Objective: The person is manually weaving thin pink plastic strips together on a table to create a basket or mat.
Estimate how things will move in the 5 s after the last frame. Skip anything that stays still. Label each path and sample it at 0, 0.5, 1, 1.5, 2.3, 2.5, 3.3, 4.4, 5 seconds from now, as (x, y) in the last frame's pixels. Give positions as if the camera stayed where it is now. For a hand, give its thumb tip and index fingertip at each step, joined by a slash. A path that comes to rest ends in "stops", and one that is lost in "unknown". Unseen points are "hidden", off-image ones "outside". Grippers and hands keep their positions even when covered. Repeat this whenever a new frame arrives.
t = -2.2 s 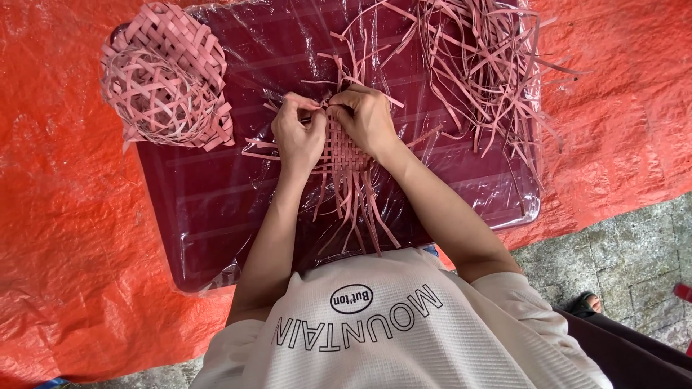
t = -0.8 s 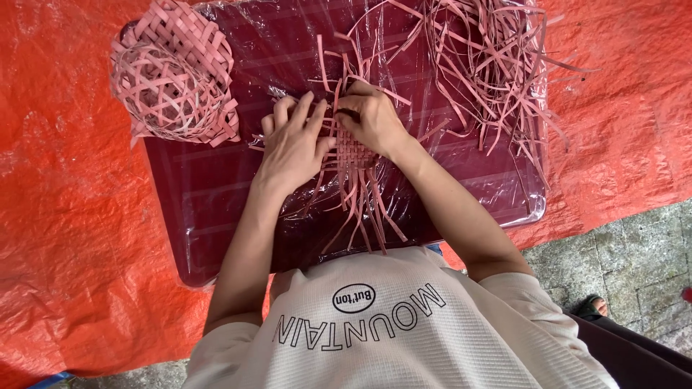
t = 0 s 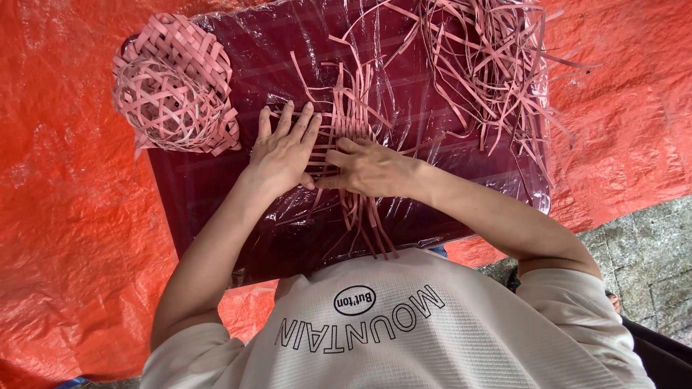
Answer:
left hand: (312, 192)/(318, 118) (309, 189)/(317, 120) (331, 189)/(325, 116) (333, 188)/(327, 119) (333, 187)/(328, 114) (333, 184)/(327, 119) (329, 183)/(324, 128) (344, 148)/(340, 121) (342, 155)/(339, 119)
right hand: (347, 185)/(333, 185) (339, 180)/(332, 186) (370, 141)/(367, 123) (369, 133)/(366, 122) (360, 139)/(351, 120) (360, 140)/(356, 138) (357, 136)/(350, 119) (371, 147)/(369, 135) (366, 147)/(351, 124)

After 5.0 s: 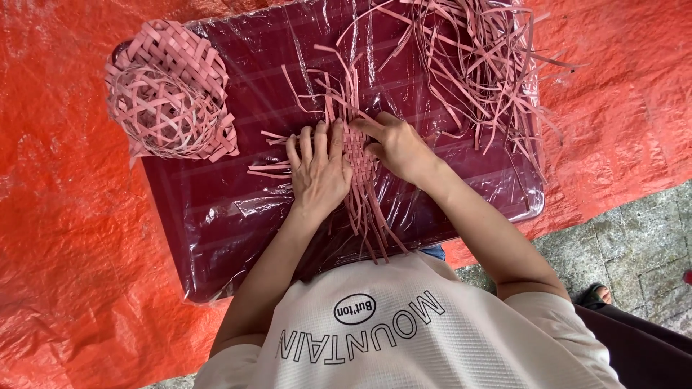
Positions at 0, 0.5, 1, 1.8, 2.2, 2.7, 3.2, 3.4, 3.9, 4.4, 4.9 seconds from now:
right hand: (365, 151)/(350, 128) (365, 146)/(340, 123) (362, 136)/(358, 122) (358, 133)/(370, 134) (367, 161)/(380, 141) (364, 140)/(371, 134) (359, 139)/(354, 129) (358, 139)/(351, 129) (355, 137)/(350, 131) (357, 138)/(353, 125) (366, 137)/(361, 131)

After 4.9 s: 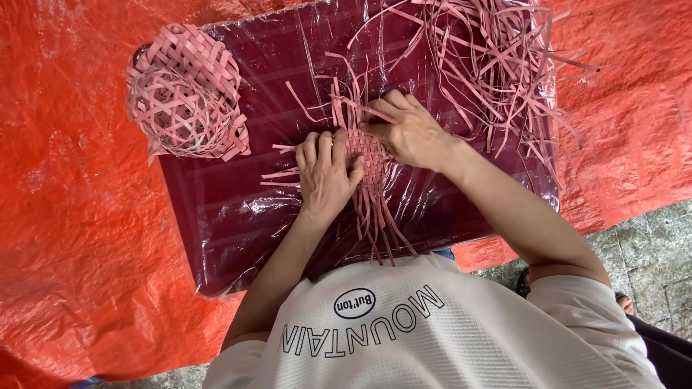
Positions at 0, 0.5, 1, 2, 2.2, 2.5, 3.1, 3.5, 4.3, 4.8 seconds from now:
partly woven pink strip mat: (361, 156) (357, 156) (358, 155) (359, 147) (358, 137) (350, 137) (330, 156) stops
left hand: (359, 157)/(342, 134) (353, 196)/(335, 152) (334, 191)/(331, 166) (338, 189)/(334, 168) (340, 182)/(332, 153) (351, 190)/(327, 154) (316, 230)/(310, 200) (320, 187)/(334, 153) (311, 188)/(302, 154) (299, 190)/(300, 158)
right hand: (374, 139)/(369, 133) (378, 174)/(367, 128) (379, 182)/(366, 126) (393, 175)/(392, 172) (390, 167)/(387, 150) (394, 147)/(382, 134) (358, 134)/(345, 133) (354, 119)/(350, 115) (350, 173)/(352, 154) (364, 174)/(355, 152)

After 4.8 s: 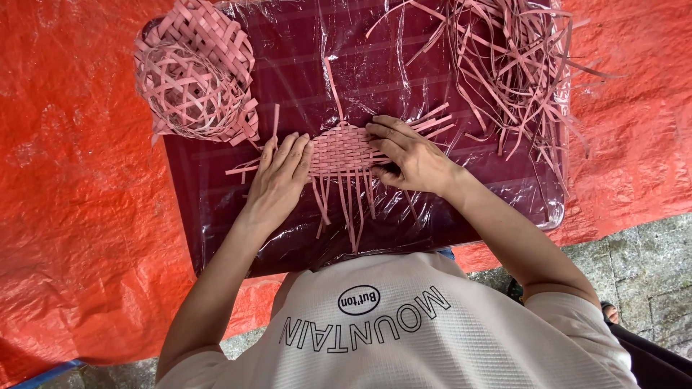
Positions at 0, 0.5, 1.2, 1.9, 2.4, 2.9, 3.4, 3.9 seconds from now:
left hand: (306, 180)/(310, 147) (306, 179)/(314, 148) (310, 177)/(304, 168) (307, 172)/(308, 166) (314, 177)/(310, 168) (324, 159)/(320, 138) stops
right hand: (376, 167)/(369, 144) (358, 167)/(359, 158) (343, 186)/(341, 181) (337, 188)/(332, 189) (348, 190)/(341, 192) (341, 190)/(336, 183) (346, 195)/(344, 198) (354, 189)/(349, 199)

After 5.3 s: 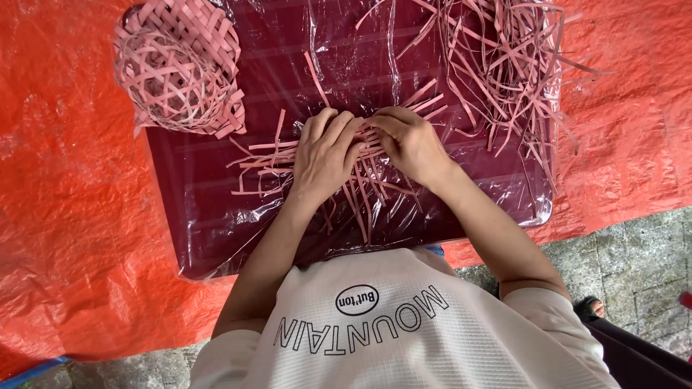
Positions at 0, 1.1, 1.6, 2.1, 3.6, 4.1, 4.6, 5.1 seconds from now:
left hand: (361, 143)/(359, 123) (344, 145)/(369, 128) (346, 142)/(355, 134) (359, 141)/(362, 115) (369, 148)/(364, 125) (366, 150)/(360, 131) (361, 148)/(356, 136) (366, 151)/(358, 133)
right hand: (380, 133)/(372, 127) (369, 177)/(372, 164) (366, 174)/(365, 167) (373, 174)/(375, 160) (366, 186)/(364, 182) (369, 121)/(372, 119) (369, 114)/(376, 114) (367, 119)/(384, 119)

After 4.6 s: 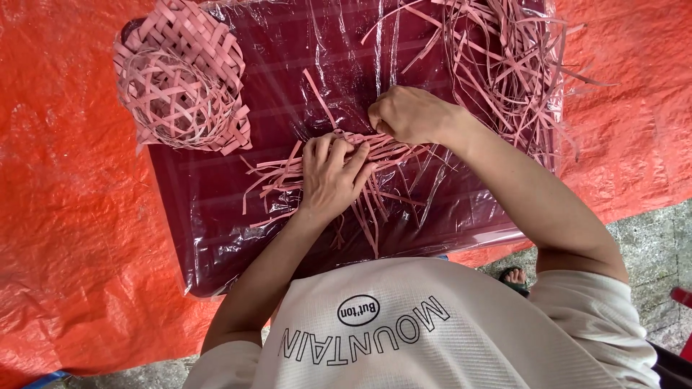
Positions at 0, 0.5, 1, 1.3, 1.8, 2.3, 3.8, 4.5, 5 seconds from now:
right hand: (377, 130)/(383, 129) (374, 133)/(390, 133) (382, 129)/(390, 130) (377, 126)/(376, 124) (383, 137)/(378, 140) (382, 129)/(378, 130) (382, 129)/(368, 122) (375, 137)/(365, 129) (387, 128)/(396, 128)

